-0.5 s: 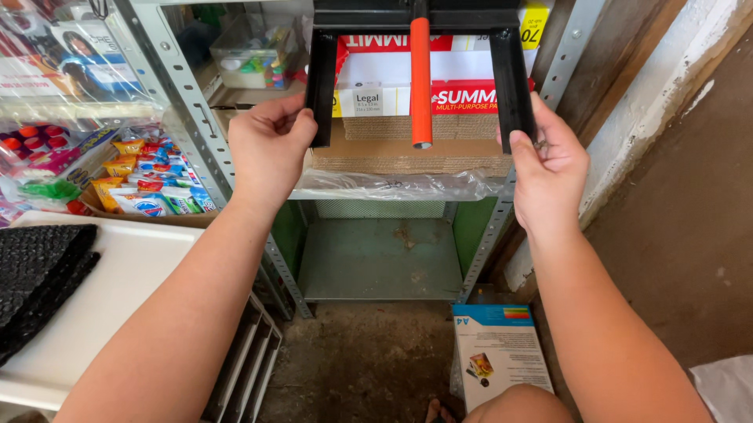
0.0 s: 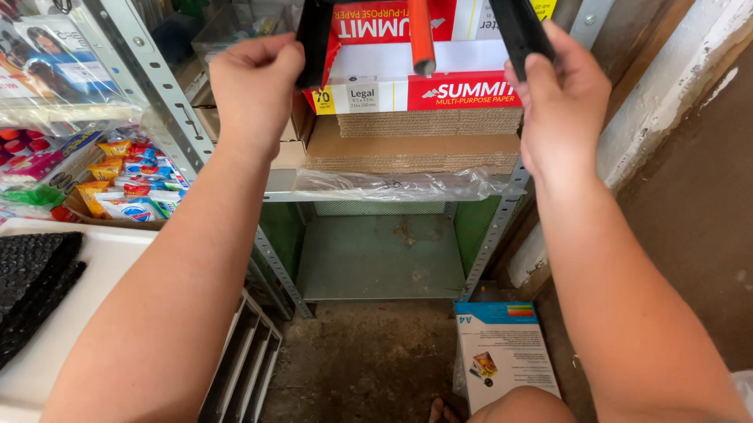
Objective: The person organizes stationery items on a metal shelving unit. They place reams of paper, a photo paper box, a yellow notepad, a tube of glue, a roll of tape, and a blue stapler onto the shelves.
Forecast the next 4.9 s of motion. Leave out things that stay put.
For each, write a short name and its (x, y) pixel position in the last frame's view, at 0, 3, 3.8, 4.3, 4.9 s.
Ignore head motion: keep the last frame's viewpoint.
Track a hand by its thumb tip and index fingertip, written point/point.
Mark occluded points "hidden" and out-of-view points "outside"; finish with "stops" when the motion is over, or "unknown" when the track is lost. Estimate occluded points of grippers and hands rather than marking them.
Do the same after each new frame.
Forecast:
black paper cutter with orange handle: (418, 12) hidden outside outside outside
left hand: (298, 55)/(304, 46) (327, 20)/(321, 35) (280, 7)/(285, 18) (220, 41)/(220, 39) (231, 17)/(223, 12)
right hand: (533, 62)/(542, 29) (536, 5)/(546, 45) (463, 16)/outside (413, 35)/outside (416, 3)/outside

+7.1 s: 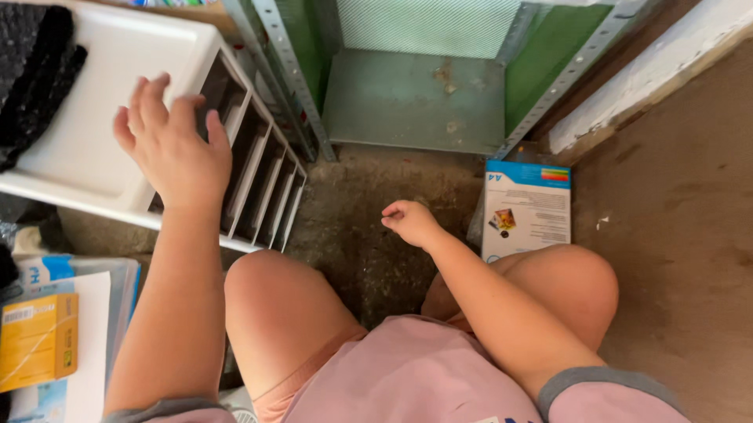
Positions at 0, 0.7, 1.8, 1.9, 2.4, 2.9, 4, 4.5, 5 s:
translucent plastic drawer: (275, 202) (275, 202) (275, 202) (275, 202) (266, 203) (279, 193) (292, 204) stops
blue A4 photo paper pack with autumn trees: hidden hidden hidden hidden hidden (251, 198) (251, 198) (251, 198) (290, 191)
left hand: (214, 126)/(202, 111) (188, 126)/(172, 95) (182, 132)/(163, 113) (185, 132)/(163, 116) (194, 130)/(173, 119) (197, 124)/(173, 116) (194, 121)/(172, 112) (220, 122)/(216, 104) (354, 202)/(353, 200)
right hand: (384, 225)/(383, 222) (343, 258)/(347, 256) (292, 215)/(292, 213) (282, 211)/(282, 210) (269, 197)/(272, 195) (328, 207)/(328, 208) (384, 209)/(380, 202) (365, 179)/(359, 172) (366, 181)/(359, 175)

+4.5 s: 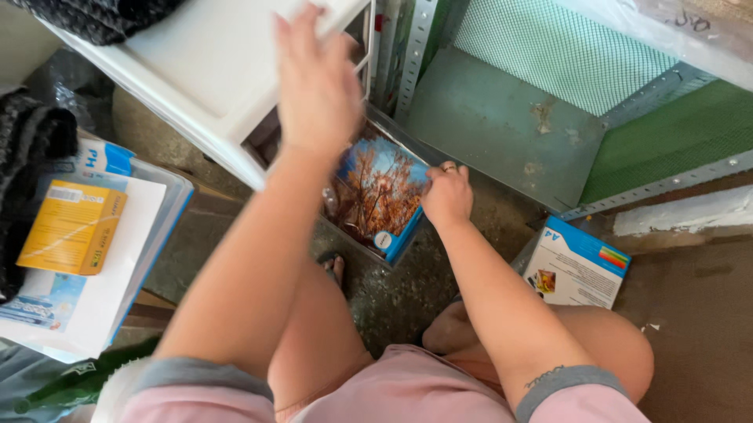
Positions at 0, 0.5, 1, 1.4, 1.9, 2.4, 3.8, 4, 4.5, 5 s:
blue A4 photo paper pack with autumn trees: (371, 190) (364, 181) (370, 180) (366, 177) (384, 148) (407, 150) (399, 145) (403, 143) (404, 147) (421, 199)
left hand: (340, 83)/(346, 63) (416, 209)/(414, 207) (416, 198)/(413, 200) (416, 198)/(409, 196) (395, 191)/(398, 170) (390, 117)/(390, 94) (318, 108)/(343, 104) (332, 114)/(345, 111) (337, 121)/(337, 110) (353, 214)/(353, 213)
right hand: (434, 190)/(430, 181) (435, 192)/(431, 184) (441, 158)/(443, 166) (431, 146)/(433, 149) (449, 115)/(447, 111) (489, 110)/(487, 106) (505, 102)/(498, 98) (494, 103)/(502, 101) (500, 115)/(502, 102) (513, 202)/(510, 203)

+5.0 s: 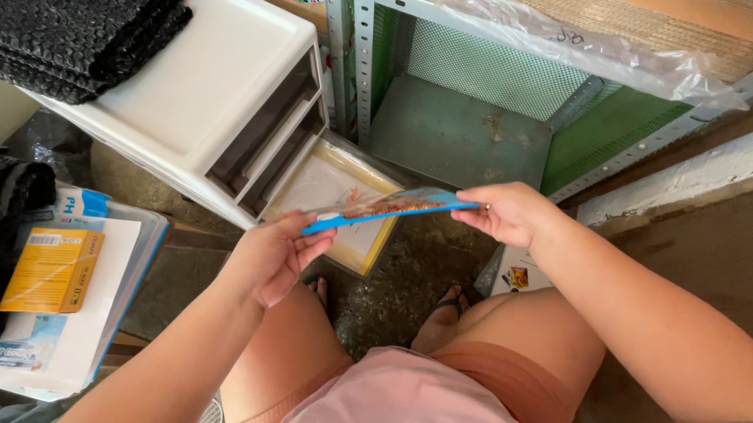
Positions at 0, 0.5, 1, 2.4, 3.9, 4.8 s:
blue A4 photo paper pack with autumn trees: (379, 207) (384, 245) (449, 184) (420, 125) stops
left hand: (313, 225)/(315, 225) (331, 271)/(318, 263) (404, 239)/(402, 197) (398, 155)/(394, 159) (397, 149)/(385, 151) (377, 206)/(368, 192)
right hand: (460, 201)/(459, 202) (467, 252)/(462, 247) (499, 261)/(491, 240) (438, 167)/(449, 158) (440, 170)/(451, 163) (380, 180)/(378, 168)

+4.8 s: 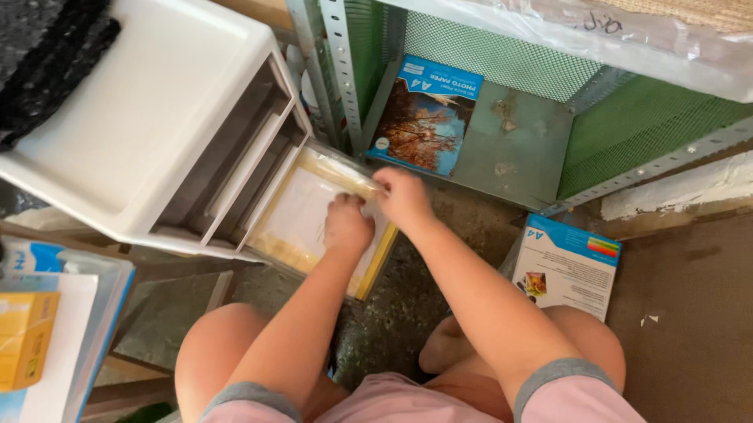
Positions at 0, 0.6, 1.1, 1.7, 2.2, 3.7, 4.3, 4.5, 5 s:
clear plastic sleeve with printed white sheet: (318, 216) (318, 216) (312, 218) (311, 218) (313, 216) (457, 284) (456, 261) (471, 247) (490, 163)
left hand: (375, 222)/(365, 206) (379, 251)/(373, 239) (371, 240)/(370, 238) (380, 255)/(367, 231) (386, 252)/(356, 219) (465, 286)/(452, 262) (429, 297)/(419, 305) (429, 278)/(421, 269) (434, 181)/(430, 170)
right hand: (377, 193)/(374, 180) (378, 222)/(382, 195) (379, 216)/(376, 212) (381, 198)/(383, 203) (376, 197)/(384, 197) (527, 254)/(521, 245) (530, 246)/(520, 233) (556, 235)/(543, 219) (566, 176)/(567, 160)

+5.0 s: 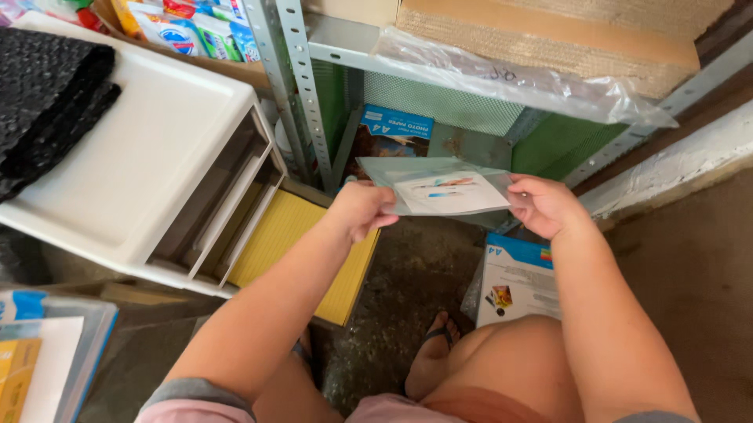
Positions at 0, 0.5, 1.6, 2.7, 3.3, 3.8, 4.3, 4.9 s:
clear plastic sleeve with printed white sheet: (440, 188) (410, 139) (390, 161) (391, 159) (384, 165) stops
left hand: (396, 206)/(392, 199) (374, 145)/(368, 130) (361, 176)/(360, 174) (377, 172)/(373, 175) (388, 236)/(387, 217) (360, 268)/(368, 255) (349, 238)/(351, 220) (360, 262)/(343, 229)
right hand: (503, 194)/(502, 181) (454, 165)/(459, 148) (420, 194)/(419, 184) (422, 191)/(423, 188) (387, 220)/(383, 220) (373, 265)/(374, 259) (372, 275)/(373, 266) (366, 255)/(360, 243)

